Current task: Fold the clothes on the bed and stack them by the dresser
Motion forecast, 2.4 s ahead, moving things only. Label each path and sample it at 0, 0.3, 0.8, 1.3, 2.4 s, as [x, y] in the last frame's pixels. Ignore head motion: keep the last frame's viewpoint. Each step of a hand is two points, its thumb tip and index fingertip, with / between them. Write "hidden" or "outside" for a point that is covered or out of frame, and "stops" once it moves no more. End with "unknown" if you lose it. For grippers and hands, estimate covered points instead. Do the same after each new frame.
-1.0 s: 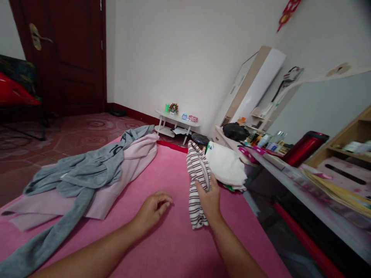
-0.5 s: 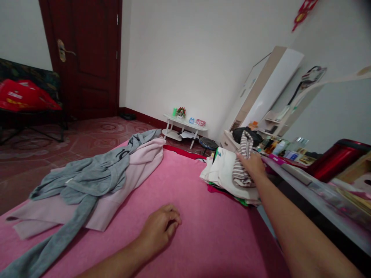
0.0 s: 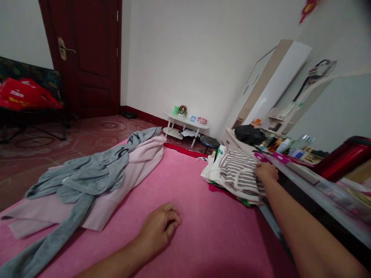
left hand: [174, 224]/[181, 227] [174, 224]/[181, 227] [172, 225]/[180, 225] [149, 187]/[155, 180] [119, 167]/[112, 161]
right hand: [255, 162]/[257, 161] [231, 164]/[236, 160] [178, 190]/[182, 179] [175, 193]/[176, 185] [176, 195]/[175, 189]

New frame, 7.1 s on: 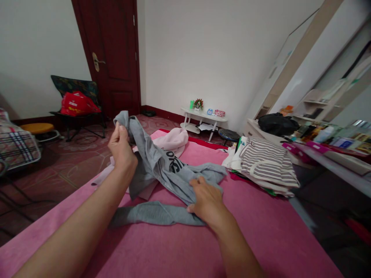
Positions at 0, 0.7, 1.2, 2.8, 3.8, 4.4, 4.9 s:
grey long-sleeved shirt: [168, 174] [235, 182] [239, 176] [196, 189] [204, 191] [191, 182] [191, 183]

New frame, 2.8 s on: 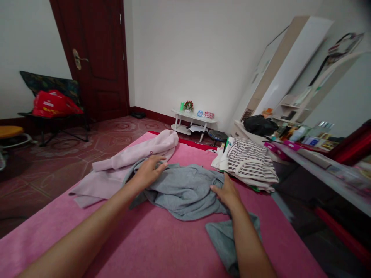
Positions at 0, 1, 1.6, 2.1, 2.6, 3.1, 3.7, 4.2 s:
grey long-sleeved shirt: [185, 191] [191, 192] [180, 184] [181, 185] [175, 187] [178, 186] [175, 187] [175, 186]
light pink hoodie: [122, 168] [122, 168] [122, 168] [122, 168] [130, 160] [132, 158] [138, 146] [131, 150]
left hand: [167, 164]/[168, 160] [148, 141]/[143, 130] [175, 185]/[178, 176] [168, 202]/[175, 191] [132, 168]/[136, 157] [144, 166]/[141, 152] [142, 147]/[146, 140] [132, 191]/[139, 189]
right hand: [213, 185]/[220, 177] [256, 160]/[273, 146] [206, 187]/[208, 178] [206, 200]/[208, 190] [215, 212]/[214, 206] [215, 212]/[214, 206] [215, 212]/[215, 204] [234, 195]/[230, 185]

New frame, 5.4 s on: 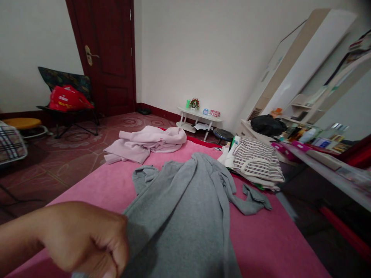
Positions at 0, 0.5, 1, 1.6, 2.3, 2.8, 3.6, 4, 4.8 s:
grey long-sleeved shirt: [185, 216] [184, 210] [179, 207] [180, 208] [179, 215] [187, 204] [184, 208] [187, 202] [187, 202]
left hand: outside [150, 181]/[155, 173] [142, 150]/[146, 146] [146, 159]/[151, 161] [150, 184]/[152, 182] [169, 137]/[172, 128] [142, 208]/[139, 215] [198, 185]/[198, 171] [197, 183]/[196, 173]

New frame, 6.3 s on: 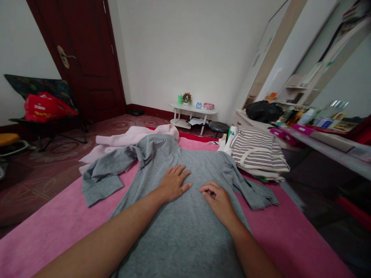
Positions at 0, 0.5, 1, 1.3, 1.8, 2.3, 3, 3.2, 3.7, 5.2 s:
grey long-sleeved shirt: [182, 208] [182, 208] [182, 208] [182, 208] [182, 208] [182, 208] [176, 224] [178, 221] [174, 222] [183, 206]
right hand: [205, 192]/[199, 192] [205, 192]/[200, 192] [204, 192]/[200, 192] [205, 192]/[200, 193] [205, 193]/[200, 193] [206, 192]/[201, 190] [238, 191]/[236, 184] [235, 191]/[244, 184] [233, 190]/[239, 183] [201, 166]/[199, 156]

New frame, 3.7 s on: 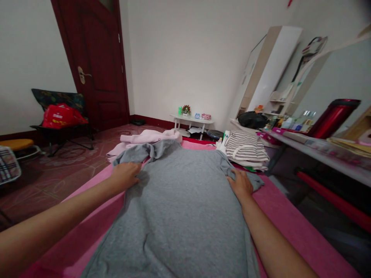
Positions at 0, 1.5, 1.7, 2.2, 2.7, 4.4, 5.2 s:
grey long-sleeved shirt: [183, 201] [188, 192] [188, 192] [178, 195] [178, 193] [184, 200] [194, 190]
left hand: [138, 176]/[138, 171] [194, 164]/[190, 157] [191, 163]/[190, 158] [148, 162]/[147, 162] [109, 154]/[108, 153] [153, 220]/[145, 214] [174, 164]/[179, 158]
right hand: [228, 176]/[232, 170] [202, 160]/[200, 153] [192, 163]/[192, 158] [191, 163]/[193, 158] [195, 163]/[196, 159] unknown

